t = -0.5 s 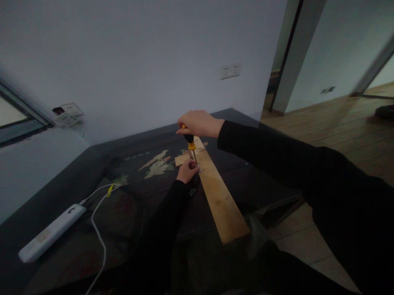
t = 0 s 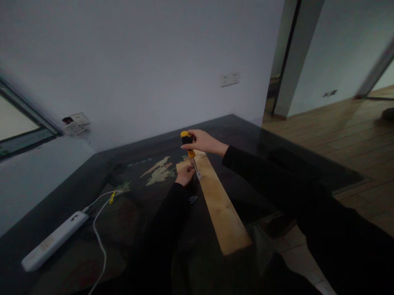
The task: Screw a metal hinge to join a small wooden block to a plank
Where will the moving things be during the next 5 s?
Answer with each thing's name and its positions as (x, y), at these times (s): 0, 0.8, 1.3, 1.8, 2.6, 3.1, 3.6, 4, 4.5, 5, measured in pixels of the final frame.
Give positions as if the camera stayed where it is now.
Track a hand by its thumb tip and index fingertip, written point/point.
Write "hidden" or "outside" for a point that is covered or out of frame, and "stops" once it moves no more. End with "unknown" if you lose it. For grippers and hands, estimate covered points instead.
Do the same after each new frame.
yellow and black screwdriver: (191, 152) (192, 152) (192, 153) (195, 149) (199, 147) (198, 149) stops
left hand: (194, 170)/(194, 168) (199, 163)/(198, 161) unknown
right hand: (182, 147)/(187, 142) (182, 148)/(187, 143) (183, 148)/(187, 143) (186, 142)/(190, 138) (192, 139)/(197, 136) (193, 141)/(194, 130) (193, 134)/(191, 130) (195, 137)/(190, 132) (187, 135)/(197, 129) (193, 132)/(198, 130)

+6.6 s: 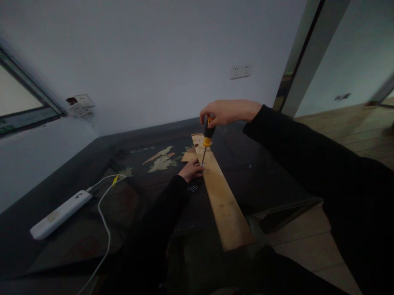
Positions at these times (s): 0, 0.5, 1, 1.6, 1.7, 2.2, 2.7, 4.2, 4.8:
right hand: (205, 128)/(202, 124) (204, 129)/(204, 122) (200, 125)/(206, 121) (201, 128)/(205, 122) (206, 131)/(202, 125) (205, 131)/(202, 126) (207, 130)/(204, 125) (197, 127)/(205, 120) (195, 127)/(204, 121)

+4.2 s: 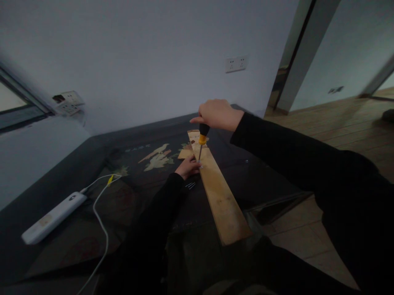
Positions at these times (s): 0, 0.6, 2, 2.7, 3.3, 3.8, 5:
left hand: (203, 165)/(202, 156) (203, 165)/(201, 157) (204, 163)/(203, 157) (202, 162)/(194, 152) stops
right hand: (191, 123)/(199, 116) (189, 123)/(198, 117) (201, 126)/(195, 120) (199, 125)/(197, 123) (198, 127)/(196, 124) (192, 126)/(195, 117) (198, 125)/(197, 122)

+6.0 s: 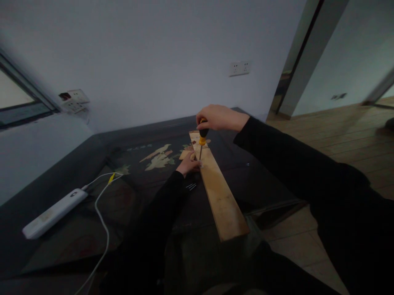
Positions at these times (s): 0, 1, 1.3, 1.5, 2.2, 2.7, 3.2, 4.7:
yellow and black screwdriver: (202, 140) (204, 138) (204, 139) (204, 139) (203, 139) (218, 132) (224, 148) (225, 153)
left hand: (202, 163)/(196, 152) (202, 164)/(195, 155) (200, 162)/(195, 155) (200, 162)/(195, 155) (201, 162)/(195, 155) (201, 161)/(195, 154) (194, 161)/(192, 155) (191, 183)/(191, 182)
right hand: (199, 128)/(199, 126) (201, 129)/(198, 125) (201, 126)/(200, 126) (201, 126)/(200, 125) (198, 128)/(197, 124) (224, 127)/(230, 127) (233, 149)/(233, 147) (228, 160)/(225, 158)

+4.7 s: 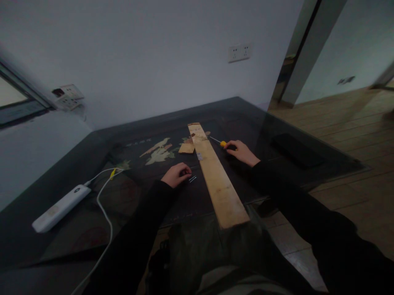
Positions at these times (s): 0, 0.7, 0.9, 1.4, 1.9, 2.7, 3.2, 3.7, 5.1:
yellow and black screwdriver: (224, 144) (223, 146) (224, 146) (224, 146) (224, 145) (229, 135) (234, 135) (230, 140) (203, 131)
left hand: (190, 175)/(190, 174) (202, 151)/(202, 149) (201, 153)/(200, 152) (202, 155)/(203, 153) (202, 157)/(203, 154) stops
right hand: (228, 151)/(225, 149) (228, 152)/(224, 151) (229, 152)/(225, 151) (229, 152)/(225, 151) (229, 152)/(225, 150) (235, 138)/(238, 131) (244, 129)/(249, 127) (239, 133)/(245, 129) (193, 119)/(199, 113)

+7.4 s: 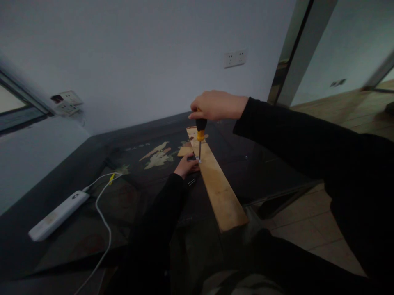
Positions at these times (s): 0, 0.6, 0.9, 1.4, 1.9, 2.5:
right hand: (190, 119)/(196, 116) (190, 120)/(196, 116) (197, 126)/(193, 121) (191, 122)/(195, 116) stops

